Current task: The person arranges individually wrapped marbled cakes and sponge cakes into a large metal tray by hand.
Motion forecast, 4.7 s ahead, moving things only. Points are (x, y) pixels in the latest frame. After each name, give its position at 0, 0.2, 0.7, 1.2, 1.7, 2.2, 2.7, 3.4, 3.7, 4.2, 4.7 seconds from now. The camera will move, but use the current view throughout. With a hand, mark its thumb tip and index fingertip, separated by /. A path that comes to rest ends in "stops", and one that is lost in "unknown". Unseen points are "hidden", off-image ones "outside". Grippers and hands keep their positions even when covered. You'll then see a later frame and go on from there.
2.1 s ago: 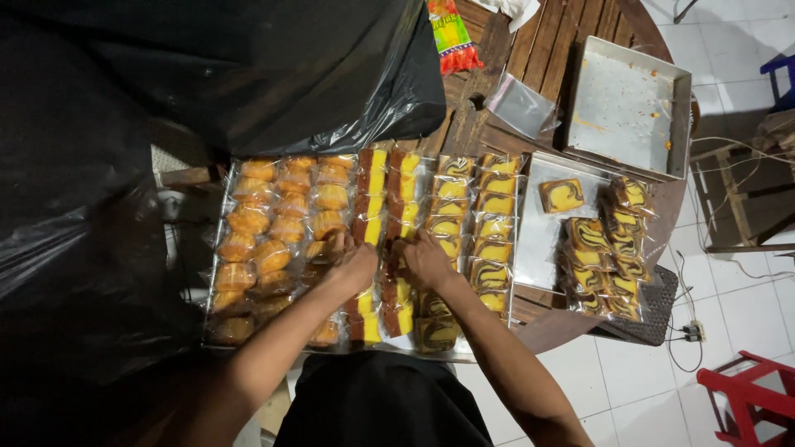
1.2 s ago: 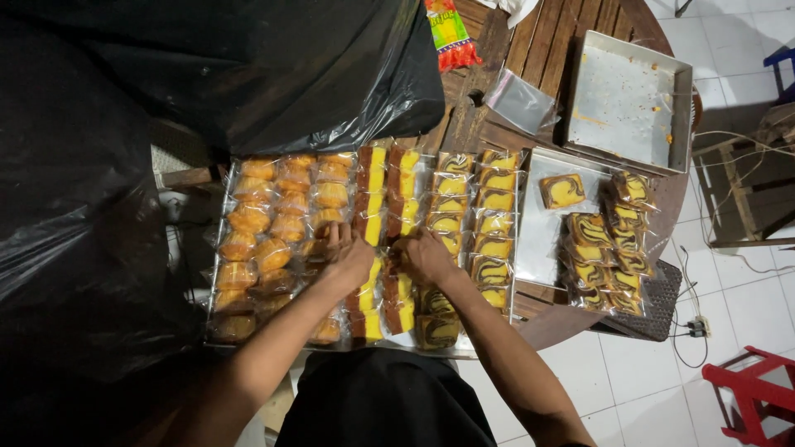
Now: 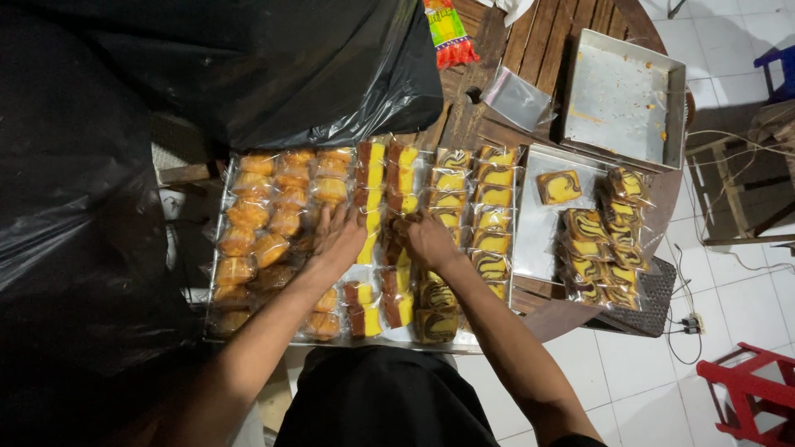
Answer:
wrapped yellow-brown layer cake: (358, 293) (358, 293) (358, 293) (358, 293) (358, 293) (360, 292) (362, 291) (359, 277) (359, 274) (359, 273) (361, 265)
left hand: (347, 244)/(358, 224) (349, 233)/(354, 222) (356, 235)/(351, 225) (358, 239)/(360, 228) (364, 263)/(360, 256) (349, 290)/(350, 284) (351, 297)/(355, 285) (350, 277)/(354, 266) (347, 268)/(349, 261) (351, 270)/(354, 259) (361, 320)/(363, 297)
right hand: (410, 243)/(409, 238) (409, 240)/(406, 229) (388, 238)/(392, 226) (411, 241)/(414, 233) (413, 253)/(416, 251) (408, 269)/(408, 269) (403, 271)/(403, 272) (407, 267)/(408, 271) (409, 267)/(407, 270) (404, 266)/(401, 260) (402, 297)/(401, 297)

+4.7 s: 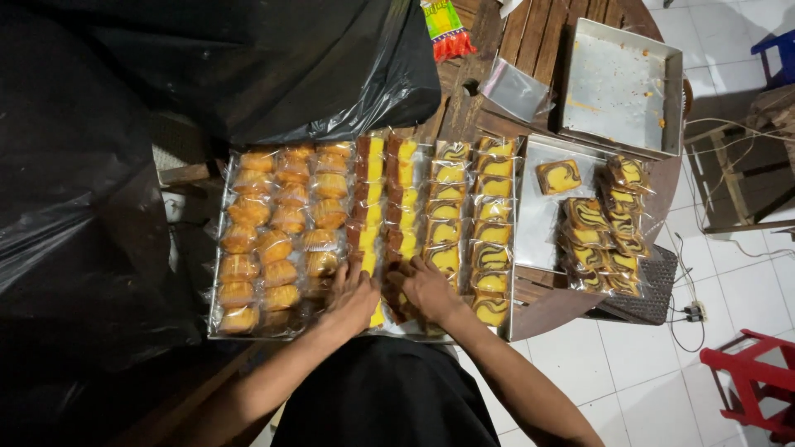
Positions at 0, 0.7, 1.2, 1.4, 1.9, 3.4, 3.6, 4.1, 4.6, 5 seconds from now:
wrapped yellow-brown layer cake: (370, 312) (369, 304) (364, 289) stops
wrapped yellow-brown layer cake: (401, 302) (400, 295) (400, 288) (399, 286) (399, 285) (388, 294) stops
left hand: (366, 314)/(367, 292) (360, 306)/(376, 285) (356, 295)/(366, 276) (355, 289)/(369, 274) (355, 283)/(363, 277) (315, 337)/(322, 312) (318, 336)/(321, 307) stops
right hand: (406, 290)/(405, 290) (412, 287)/(418, 288) (414, 277)/(412, 275) (405, 277)/(404, 269) (407, 283)/(405, 269) (334, 221)/(356, 232) (342, 217)/(347, 225) (352, 216)/(347, 233) (328, 254)/(338, 252) (339, 245)/(352, 249)

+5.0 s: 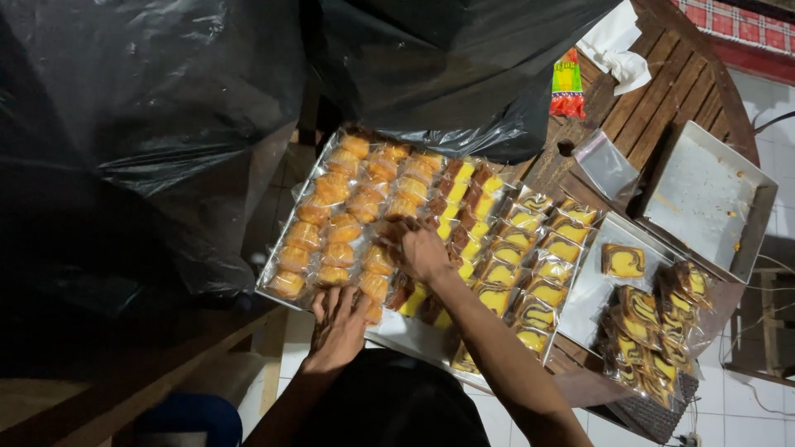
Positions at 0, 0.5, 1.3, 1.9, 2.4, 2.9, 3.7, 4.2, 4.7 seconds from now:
left hand: (356, 322)/(367, 302) (363, 323)/(364, 304) (361, 322)/(360, 298) (345, 276)/(325, 251) (346, 269)/(330, 244) (343, 264)/(343, 244) (367, 333)/(365, 306) (358, 317)/(361, 302) (370, 331)/(364, 297)
right hand: (400, 248)/(409, 257) (384, 273)/(377, 252) (379, 276)/(380, 252) (350, 224)/(355, 224) (371, 236)/(373, 243) (395, 249)/(399, 240) (391, 290)/(388, 273) (394, 280)/(396, 279) (397, 268)/(402, 249)

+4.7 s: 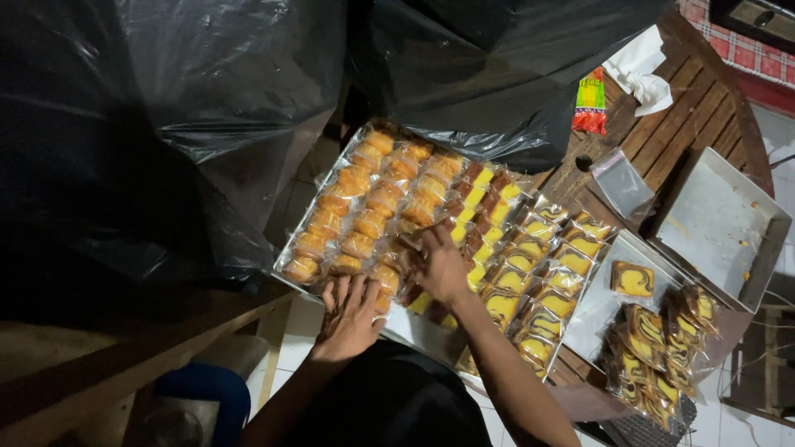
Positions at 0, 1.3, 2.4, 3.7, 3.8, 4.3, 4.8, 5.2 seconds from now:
left hand: (380, 323)/(377, 289) (331, 239)/(316, 204) (318, 285)/(285, 261) (299, 272)/(272, 258) (308, 277)/(276, 258) (302, 273)/(269, 261) (293, 288)/(279, 277) (328, 260)/(287, 235)
right hand: (412, 263)/(418, 245) (372, 265)/(374, 272) (353, 228)/(356, 221) (342, 258)/(343, 246) (336, 256)/(338, 246) (334, 238)/(337, 243) (360, 230)/(371, 214) (339, 221)/(351, 231)

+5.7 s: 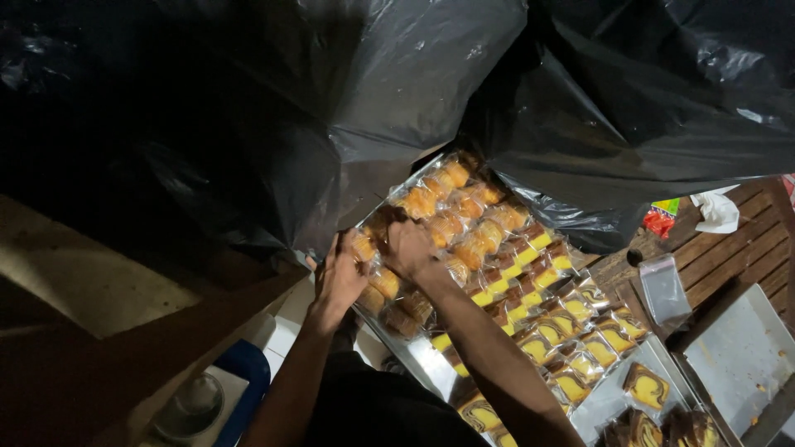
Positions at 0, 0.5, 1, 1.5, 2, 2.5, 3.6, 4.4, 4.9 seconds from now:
left hand: (366, 265)/(354, 229) (366, 265)/(349, 227) (393, 315)/(358, 277) (372, 311)/(365, 281) (374, 312)/(362, 281) (380, 331)/(381, 322) (423, 335)/(428, 318) (464, 271)/(475, 245) (474, 179)/(454, 168)
right hand: (384, 242)/(395, 241) (396, 261)/(404, 252) (414, 293)/(424, 262) (415, 292)/(412, 258) (402, 292)/(390, 265) (453, 332)/(449, 319) (460, 327)/(461, 315) (494, 295)/(496, 282) (495, 259)/(508, 242)

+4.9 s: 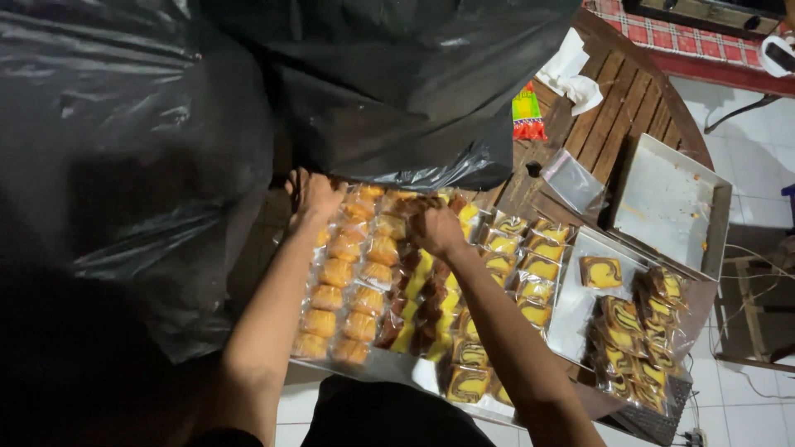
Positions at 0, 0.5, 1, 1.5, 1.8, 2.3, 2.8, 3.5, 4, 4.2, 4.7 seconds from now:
left hand: (345, 186)/(325, 184) (356, 189)/(341, 188) (369, 180)/(358, 170) (367, 182)/(361, 170) (365, 180)/(362, 168) (358, 180)/(358, 169) (362, 191)/(359, 171) (363, 201)/(363, 185) (361, 208)/(354, 198) (360, 212)/(357, 192) (358, 205)/(354, 165)
right hand: (409, 241)/(415, 219) (388, 237)/(386, 202) (371, 192)/(376, 187) (383, 218)/(387, 205) (382, 231)/(391, 207) (378, 225)/(384, 213) (373, 207)/(375, 211) (369, 210)/(374, 206) (388, 208)/(386, 219) (385, 199)/(383, 210) (370, 210)/(379, 203)

